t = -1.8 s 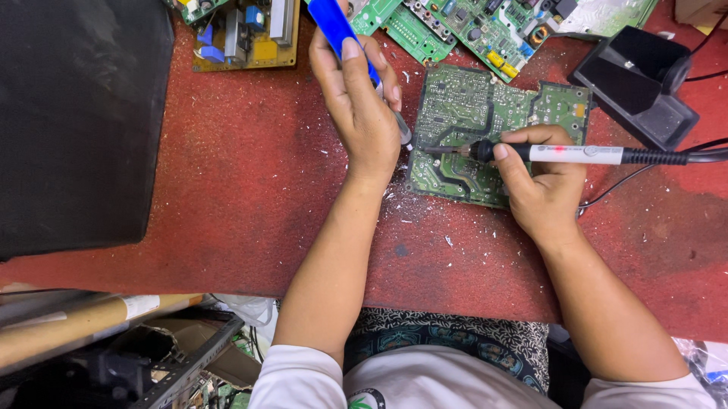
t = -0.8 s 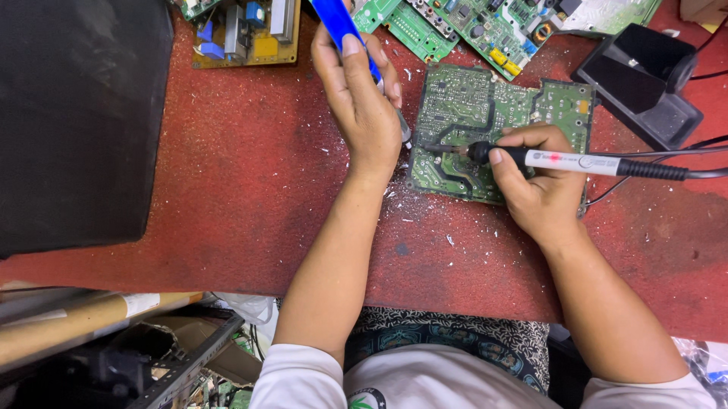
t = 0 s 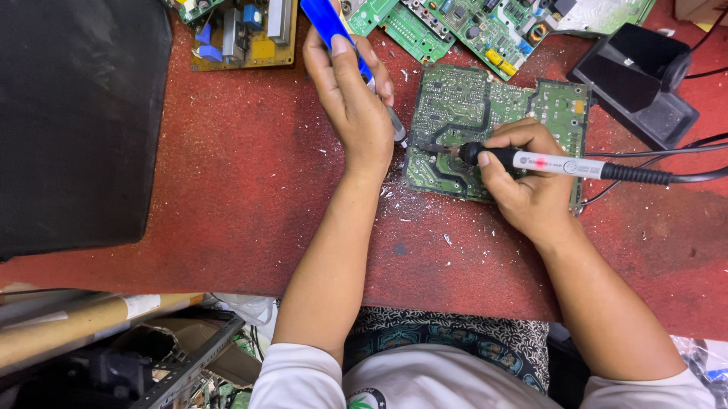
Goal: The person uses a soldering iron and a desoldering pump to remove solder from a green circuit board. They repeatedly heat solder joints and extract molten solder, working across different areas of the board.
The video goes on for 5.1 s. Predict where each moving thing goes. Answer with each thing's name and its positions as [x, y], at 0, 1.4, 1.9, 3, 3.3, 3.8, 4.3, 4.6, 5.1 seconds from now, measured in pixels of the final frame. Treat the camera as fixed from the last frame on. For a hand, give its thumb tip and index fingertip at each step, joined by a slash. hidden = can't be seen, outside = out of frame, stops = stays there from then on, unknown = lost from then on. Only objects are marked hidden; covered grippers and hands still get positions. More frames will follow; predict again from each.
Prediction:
white and black soldering iron: [541, 162] [549, 157] [635, 130] [564, 148] [558, 149] [551, 152] [544, 155] stops
blue desoldering pump: [356, 64] [367, 72] [451, 75] [358, 60] [360, 62] [365, 64] [357, 61] stops
left hand: [338, 42]/[340, 11] [375, 59]/[355, 14] [471, 83]/[460, 39] [347, 40]/outside [346, 41]/[339, 10] [348, 44]/[343, 9] [339, 40]/[341, 14] stops
right hand: [484, 151]/[495, 145] [492, 146]/[504, 140] [598, 106]/[605, 113] [504, 140]/[512, 137] [499, 140]/[509, 137] [493, 144]/[505, 139] [483, 148]/[496, 138] stops

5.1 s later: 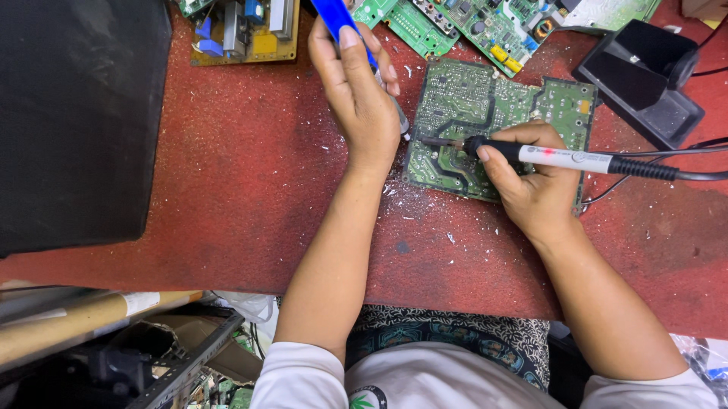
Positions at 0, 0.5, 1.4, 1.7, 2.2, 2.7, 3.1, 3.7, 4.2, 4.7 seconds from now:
white and black soldering iron: [547, 156] [547, 156] [615, 133] [596, 136] [596, 139] [599, 140] [568, 151] [565, 154] stops
blue desoldering pump: [364, 57] [366, 58] [386, 62] [368, 53] [346, 58] [364, 42] [353, 55] [361, 62] stops
left hand: [346, 36]/[348, 13] [347, 40]/[346, 7] [408, 53]/[409, 32] [367, 41]/[389, 50] [340, 38]/outside [381, 24]/outside [348, 25]/outside [335, 38]/[375, 25] stops
right hand: [485, 148]/[503, 138] [486, 149]/[503, 138] [557, 111]/[573, 112] [536, 122]/[549, 119] [535, 123]/[548, 118] [537, 124]/[550, 120] [509, 142]/[519, 137] [506, 142]/[516, 137] stops

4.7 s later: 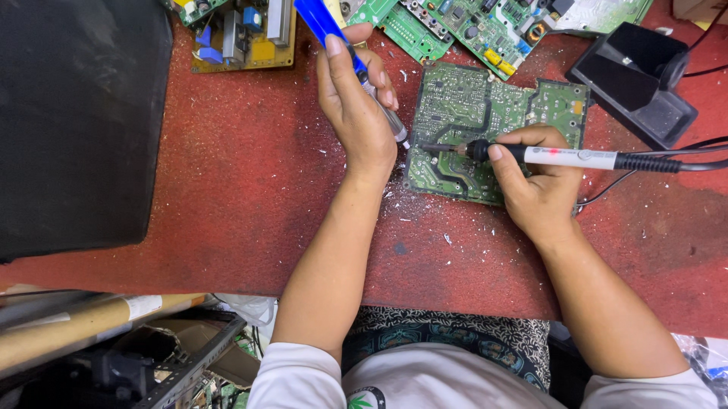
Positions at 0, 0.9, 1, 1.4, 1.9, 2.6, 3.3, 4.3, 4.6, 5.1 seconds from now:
white and black soldering iron: [553, 157] [536, 165] [537, 162] [532, 168] [536, 164] [567, 146] [600, 133] [561, 148] [559, 149] [551, 156]
blue desoldering pump: [355, 66] [356, 66] [355, 64] [357, 63] [351, 68] [362, 67] [387, 69] [347, 66] [355, 67] [365, 66]
left hand: [331, 46]/[367, 35] [331, 45]/[367, 35] [332, 46]/[367, 35] [335, 46]/[371, 36] [325, 51]/[361, 37] [351, 55]/[378, 39] [414, 67]/[418, 43] [339, 42]/[323, 5] [344, 45]/[344, 16] [351, 51]/[366, 20]
right hand: [496, 147]/[506, 142] [478, 152]/[490, 146] [478, 152]/[491, 145] [476, 156]/[489, 147] [478, 153]/[491, 146] [513, 132]/[521, 131] [549, 116]/[559, 119] [501, 139]/[511, 137] [499, 140]/[509, 138] [492, 146]/[502, 142]

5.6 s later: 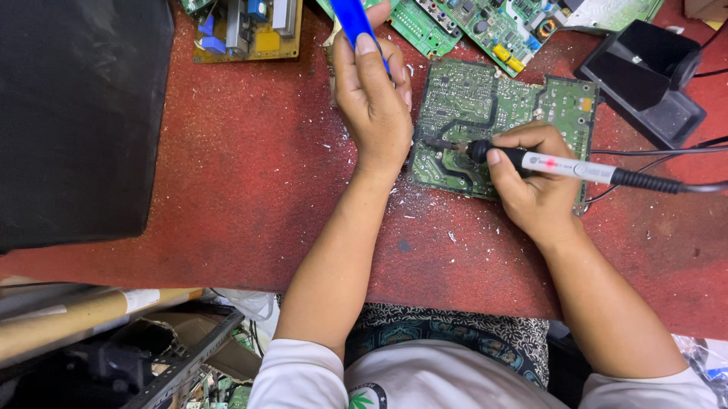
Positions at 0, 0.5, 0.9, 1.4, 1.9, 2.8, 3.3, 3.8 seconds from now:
white and black soldering iron: [551, 165] [542, 177] [540, 181] [541, 181] [653, 129] [574, 152] [567, 152] [561, 157]
blue desoldering pump: [377, 59] [379, 61] [374, 63] [381, 65] [479, 90] [351, 58] [366, 58] [374, 61]
left hand: [363, 41]/[384, 13] [365, 42]/[389, 15] [359, 47]/[383, 19] [367, 49]/[392, 22] [500, 104]/[486, 57] [351, 34]/outside [355, 40]/[359, 7] [360, 43]/[380, 16]
right hand: [495, 151]/[504, 144] [490, 160]/[498, 153] [487, 164]/[494, 156] [490, 161]/[497, 156] [621, 101]/[620, 109] [516, 138]/[523, 138] [510, 140]/[517, 138] [503, 143]/[512, 140]

